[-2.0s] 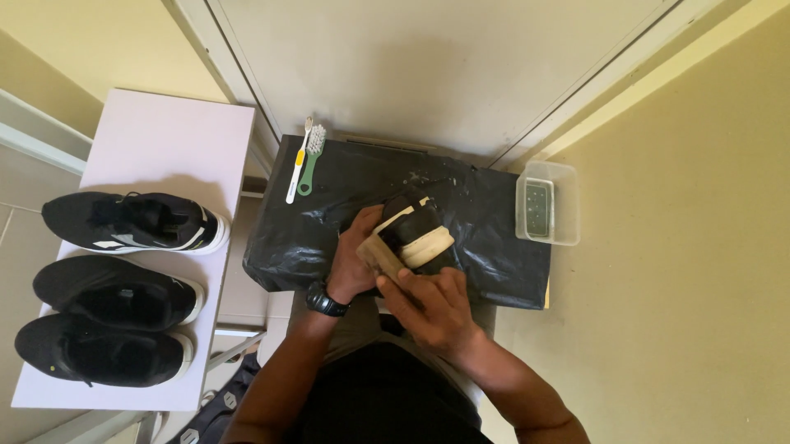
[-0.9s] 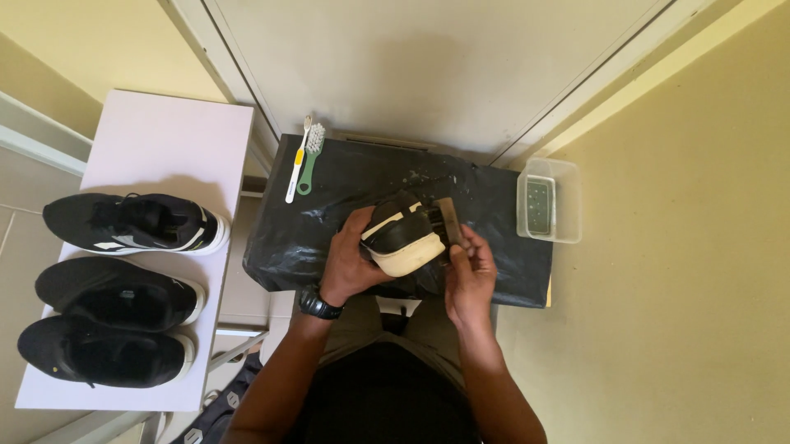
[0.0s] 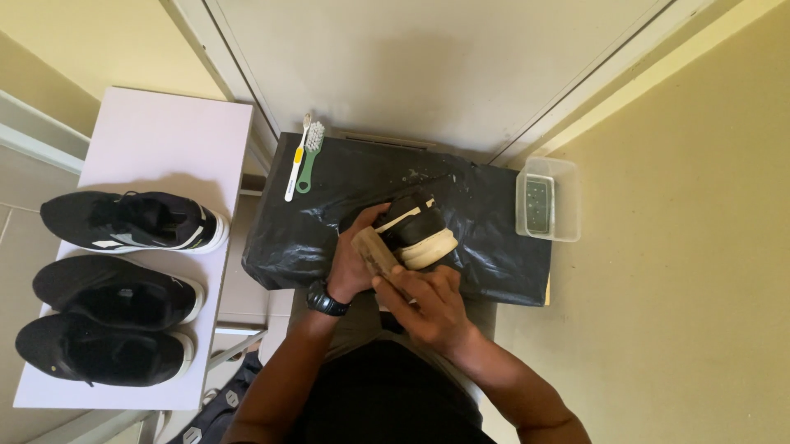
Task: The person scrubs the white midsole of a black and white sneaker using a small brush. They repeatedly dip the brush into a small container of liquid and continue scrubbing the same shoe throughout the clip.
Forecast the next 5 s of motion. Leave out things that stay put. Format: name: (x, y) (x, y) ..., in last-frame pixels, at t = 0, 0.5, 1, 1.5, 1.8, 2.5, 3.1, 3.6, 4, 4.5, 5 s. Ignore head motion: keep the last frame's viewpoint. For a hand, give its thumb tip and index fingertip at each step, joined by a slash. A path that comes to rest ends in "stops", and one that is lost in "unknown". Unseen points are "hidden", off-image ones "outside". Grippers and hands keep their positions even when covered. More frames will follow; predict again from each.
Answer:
black sneaker with cream sole: (413, 232) (406, 232) (396, 230) (406, 230) (412, 226) (405, 236) (402, 235) (405, 232) (411, 230) (417, 230) (409, 232)
wooden shoe brush: (380, 259) (459, 215) (435, 218) (451, 217) (425, 262) (444, 227) (437, 220) (451, 214) (403, 277) (379, 250) (457, 205)
left hand: (405, 262)/(385, 205) (411, 268)/(381, 206) (403, 261)/(370, 201) (411, 260)/(378, 200) (420, 261)/(389, 199) (422, 269)/(394, 207) (408, 262)/(378, 204) (407, 262)/(375, 198) (406, 254)/(377, 199) (405, 262)/(384, 202) (415, 268)/(385, 202)
right hand: (395, 275)/(375, 284) (462, 233)/(478, 215) (441, 241)/(441, 219) (457, 240)/(466, 219) (422, 292)/(442, 283) (441, 254)/(458, 241) (443, 240)/(446, 220) (456, 238)/(468, 216) (398, 308)/(407, 305) (384, 276)/(377, 271) (464, 222)/(475, 206)

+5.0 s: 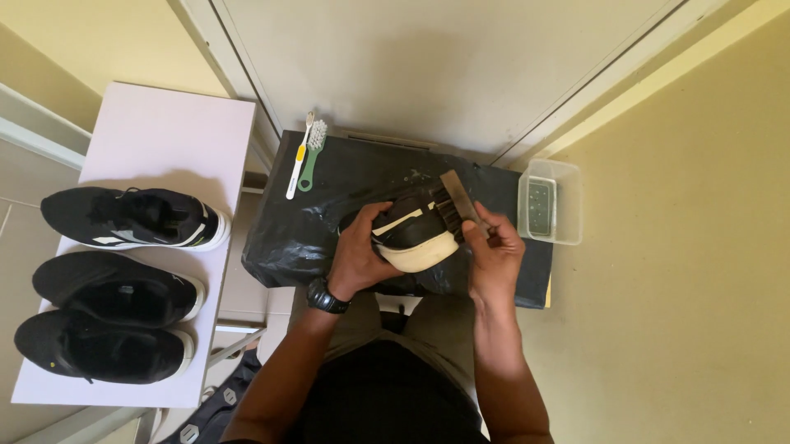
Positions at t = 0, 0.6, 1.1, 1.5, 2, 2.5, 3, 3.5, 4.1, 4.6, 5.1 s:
black sneaker with cream sole: (412, 232) (395, 228) (403, 229) (412, 228) (408, 234) (400, 233) (406, 230) (407, 227) (405, 234) (399, 229) (400, 220)
wooden shoe brush: (460, 206) (430, 213) (477, 219) (374, 264) (450, 199) (429, 211) (461, 208) (374, 277) (443, 206) (427, 207) (462, 209)
left hand: (418, 268)/(389, 202) (402, 262)/(369, 198) (409, 263)/(377, 198) (402, 256)/(379, 201) (414, 269)/(383, 203) (405, 264)/(374, 204) (410, 266)/(379, 197) (397, 247)/(373, 195) (419, 269)/(389, 202) (405, 261)/(370, 201) (402, 260)/(371, 195)
right hand: (467, 223)/(479, 207) (442, 236)/(439, 221) (471, 249)/(502, 232) (376, 280)/(369, 284) (454, 220)/(468, 201) (438, 228)/(437, 227) (466, 230)/(477, 215) (389, 294)/(377, 305) (444, 229)/(454, 218) (436, 225)/(434, 208) (462, 236)/(482, 219)

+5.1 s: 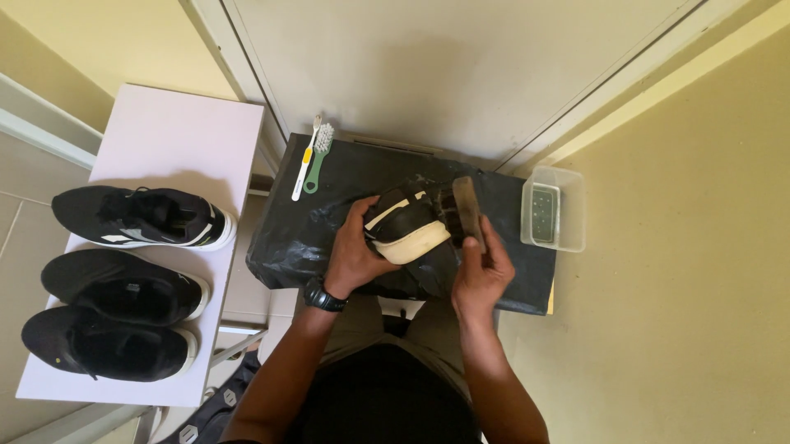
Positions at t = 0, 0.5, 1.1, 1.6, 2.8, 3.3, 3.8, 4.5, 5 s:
wooden shoe brush: (467, 213) (367, 256) (434, 213) (432, 206) (361, 262) (421, 218) (430, 208) (430, 215) (450, 247)
left hand: (406, 263)/(376, 197) (381, 238)/(383, 202) (417, 260)/(389, 197) (405, 259)/(374, 196) (384, 239)/(369, 198) (413, 256)/(383, 195) (402, 259)/(372, 195) stops
right hand: (466, 240)/(486, 223) (375, 274)/(360, 277) (431, 230)/(446, 217) (439, 229)/(441, 213) (381, 272)/(361, 284) (426, 239)/(435, 223) (434, 227)/(436, 214) (432, 234)/(435, 223) (435, 270)/(470, 254)

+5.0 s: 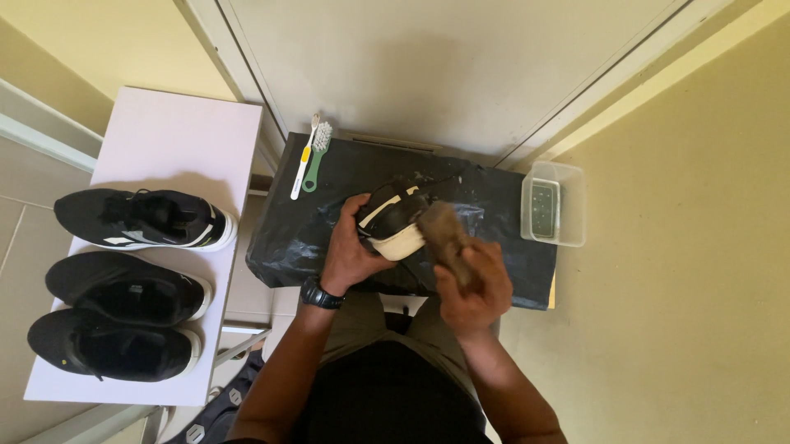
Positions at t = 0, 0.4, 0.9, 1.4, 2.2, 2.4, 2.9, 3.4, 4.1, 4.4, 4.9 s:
black sneaker with cream sole: (393, 221) (400, 219) (400, 219) (386, 225) (388, 215) (391, 210) (394, 210) (389, 219) (383, 216) (384, 211) (385, 206)
wooden shoe brush: (449, 243) (358, 256) (403, 225) (427, 205) (463, 224) (383, 271) (349, 247) (430, 199) (421, 202) (434, 200) (350, 258)
left hand: (401, 261)/(366, 198) (371, 225)/(366, 197) (403, 255)/(369, 196) (392, 259)/(354, 199) (394, 253)/(355, 192) (394, 241)/(357, 190) (376, 251)/(353, 184) (398, 255)/(364, 192) (395, 247)/(350, 186) (398, 246)/(351, 183) (396, 233)/(352, 175)
right hand: (435, 266)/(469, 250) (366, 271)/(355, 281) (404, 250)/(418, 240) (434, 223)/(437, 220) (455, 248)/(486, 238) (388, 302)/(395, 304) (356, 268)/(336, 258) (425, 219)/(445, 197) (429, 217)/(432, 211) (440, 218)/(444, 205) (356, 273)/(356, 280)

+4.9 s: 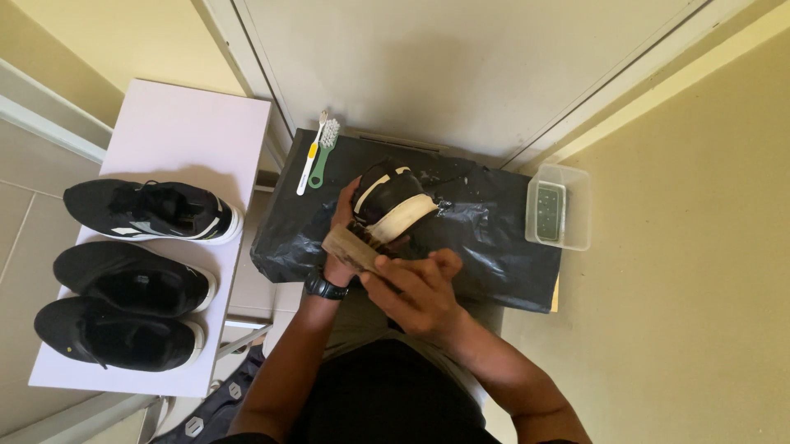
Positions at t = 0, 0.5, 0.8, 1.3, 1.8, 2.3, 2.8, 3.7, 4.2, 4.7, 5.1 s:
black sneaker with cream sole: (393, 203) (393, 201) (383, 215) (388, 211) (391, 206) (396, 192) (405, 189) (407, 209) (408, 208) (408, 202) (410, 200)
wooden shoe brush: (358, 253) (348, 229) (410, 189) (422, 198) (439, 194) (363, 242) (371, 211) (434, 194) (434, 200) (475, 206) (371, 237)
left hand: (403, 230)/(360, 171) (392, 229)/(355, 182) (402, 244)/(358, 186) (399, 241)/(357, 186) (403, 242)/(355, 181) (407, 230)/(358, 178) (401, 225)/(356, 183) (411, 246)/(376, 182) (412, 242)/(376, 181) (416, 237)/(376, 174) (405, 225)/(378, 180)
right hand: (364, 268)/(363, 275) (350, 241)/(344, 243) (412, 213)/(421, 192) (426, 215)/(431, 210) (443, 215)/(453, 200) (379, 254)/(364, 269) (382, 233)/(375, 228) (439, 219)/(441, 214) (429, 223)/(436, 222) (477, 225)/(490, 218) (378, 260)/(384, 256)

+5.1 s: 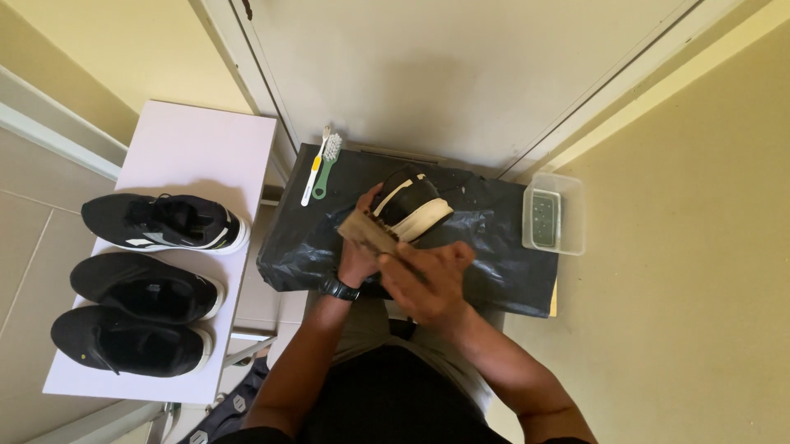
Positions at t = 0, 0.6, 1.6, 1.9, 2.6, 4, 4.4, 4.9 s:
black sneaker with cream sole: (410, 205) (412, 194) (396, 210) (392, 205) (401, 203) (391, 213) (386, 206) (392, 200)
wooden shoe brush: (373, 238) (383, 209) (426, 199) (438, 197) (356, 231) (419, 200) (459, 194) (347, 236)
left hand: (406, 228)/(379, 187) (407, 233)/(367, 186) (406, 244)/(365, 186) (403, 240)/(359, 182) (405, 234)/(364, 183) (402, 243)/(360, 187) (399, 239)/(355, 186) (376, 222)/(355, 181)
right hand: (380, 260)/(386, 255) (392, 230)/(392, 220) (430, 221)/(435, 214) (442, 219)/(451, 208) (369, 253)/(357, 251) (426, 223)/(430, 207) (455, 222)/(480, 203) (355, 258)/(347, 255)

